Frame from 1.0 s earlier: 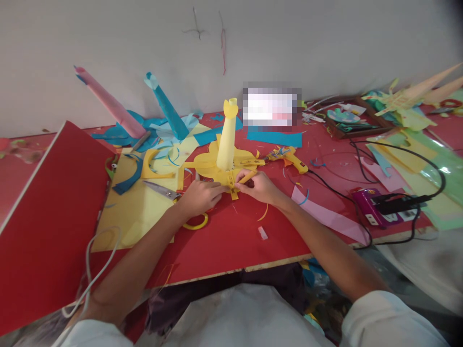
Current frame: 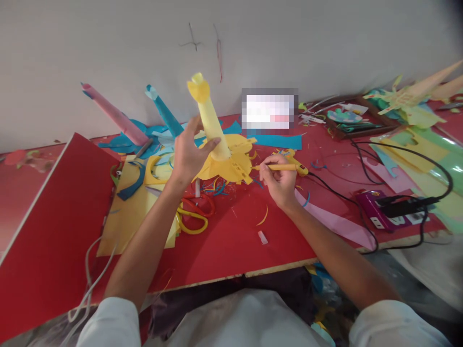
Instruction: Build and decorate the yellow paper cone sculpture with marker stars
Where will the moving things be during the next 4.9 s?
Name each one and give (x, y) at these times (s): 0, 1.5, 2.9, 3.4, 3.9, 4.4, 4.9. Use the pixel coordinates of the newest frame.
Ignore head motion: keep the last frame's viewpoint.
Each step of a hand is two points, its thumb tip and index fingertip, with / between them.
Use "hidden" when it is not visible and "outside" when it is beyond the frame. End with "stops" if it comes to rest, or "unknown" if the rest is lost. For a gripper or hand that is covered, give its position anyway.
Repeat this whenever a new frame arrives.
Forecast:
yellow paper cone sculpture: (219, 147) (225, 160) stops
yellow marker pen: (279, 168) (265, 178) (243, 173) (243, 174) stops
left hand: (220, 141)/(209, 117) (231, 162)/(227, 148) (215, 194)/(226, 190) (215, 194)/(226, 190) (216, 194)/(225, 190) (216, 195)/(225, 191) (216, 196)/(226, 194)
right hand: (262, 166)/(264, 168) (246, 179)/(242, 178) (232, 179)/(234, 179) (232, 181)/(234, 181) (232, 184)/(234, 184) stops

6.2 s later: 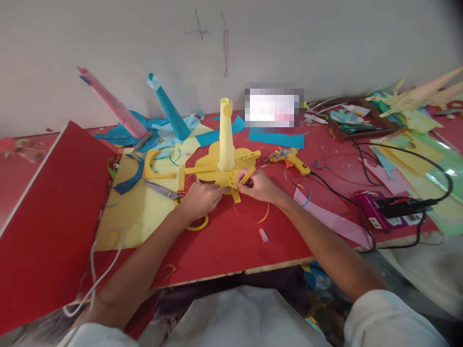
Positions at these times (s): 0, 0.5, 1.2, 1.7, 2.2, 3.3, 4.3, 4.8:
yellow paper cone sculpture: (226, 154) (227, 154) (227, 154) (226, 155) (227, 155) (230, 138) (230, 158) (230, 158)
yellow marker pen: (247, 176) (247, 177) (247, 175) (247, 175) (246, 176) (289, 162) (250, 170) (248, 172)
left hand: (216, 192)/(226, 190) (217, 192)/(227, 190) (217, 192)/(227, 190) (217, 192)/(228, 190) (217, 192)/(227, 190) (237, 134)/(221, 97) (218, 187)/(226, 183) (219, 189)/(226, 185)
right hand: (237, 187)/(240, 186) (236, 185)/(239, 185) (237, 185)/(239, 185) (237, 184)/(239, 184) (235, 186)/(238, 186) (265, 159)/(266, 163) (237, 177)/(240, 178) (236, 179)/(239, 180)

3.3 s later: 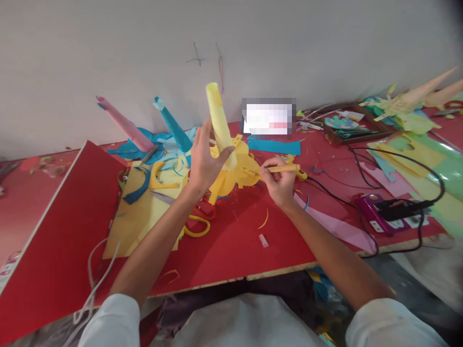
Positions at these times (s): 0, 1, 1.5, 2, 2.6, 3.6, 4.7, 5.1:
yellow paper cone sculpture: (226, 149) (229, 166) stops
yellow marker pen: (282, 169) (248, 177) (246, 179) (247, 178) (246, 179) (256, 178) (251, 181) (250, 183)
left hand: (233, 146)/(216, 115) (219, 194)/(227, 191) (219, 196)/(226, 193) stops
right hand: (260, 167)/(262, 171) (236, 184)/(239, 185) (235, 186)/(238, 187) (237, 185)/(239, 185) (235, 187)/(238, 188) (242, 183)/(247, 188) (239, 191)/(242, 190) (237, 191)/(241, 191)

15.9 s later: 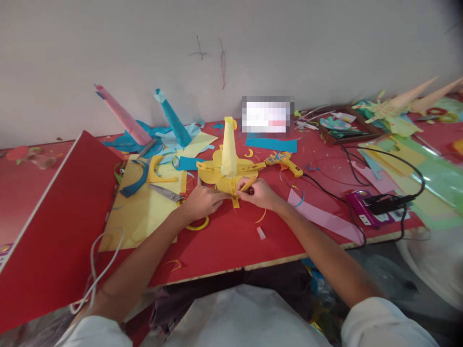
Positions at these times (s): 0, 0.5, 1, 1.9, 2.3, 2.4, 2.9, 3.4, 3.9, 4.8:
yellow marker pen: (248, 184) (248, 184) (248, 183) (247, 183) (266, 174) (271, 173) (269, 174) (277, 172) (267, 173) (250, 173)
left hand: (219, 198)/(232, 197) (218, 198)/(231, 197) (219, 198)/(231, 198) (218, 198)/(231, 197) (216, 183)/(226, 178) (215, 170)/(220, 161) (234, 147)/(230, 131) (226, 141)/(224, 116) (232, 147)/(233, 124) (233, 152)/(231, 137)
right hand: (236, 194)/(241, 194) (236, 194)/(241, 194) (237, 192)/(241, 192) (236, 192)/(239, 193) (250, 172)/(252, 175) (254, 169)/(256, 171) (255, 169)/(255, 171) (263, 166)/(262, 167) (253, 169)/(250, 169) (237, 179)/(240, 177)

